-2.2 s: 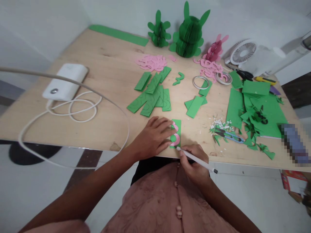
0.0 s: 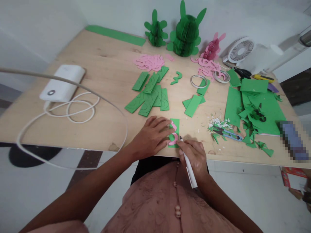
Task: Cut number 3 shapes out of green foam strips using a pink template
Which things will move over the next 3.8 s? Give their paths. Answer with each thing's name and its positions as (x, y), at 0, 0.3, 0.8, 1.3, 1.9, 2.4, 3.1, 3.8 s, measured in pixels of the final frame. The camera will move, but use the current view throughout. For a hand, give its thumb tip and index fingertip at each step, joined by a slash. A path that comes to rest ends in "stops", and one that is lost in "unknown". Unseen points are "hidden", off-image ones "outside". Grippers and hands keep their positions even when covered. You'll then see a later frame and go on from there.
white pen: (188, 164) (188, 163) (204, 152) (201, 148) (199, 147) (199, 148) (199, 150) (199, 151)
right hand: (181, 149)/(174, 142) (181, 149)/(175, 142) (190, 145)/(186, 140) (187, 141)/(184, 142) (186, 140)/(183, 141) (186, 140)/(183, 142) (186, 142)/(183, 144) (187, 143)/(184, 145)

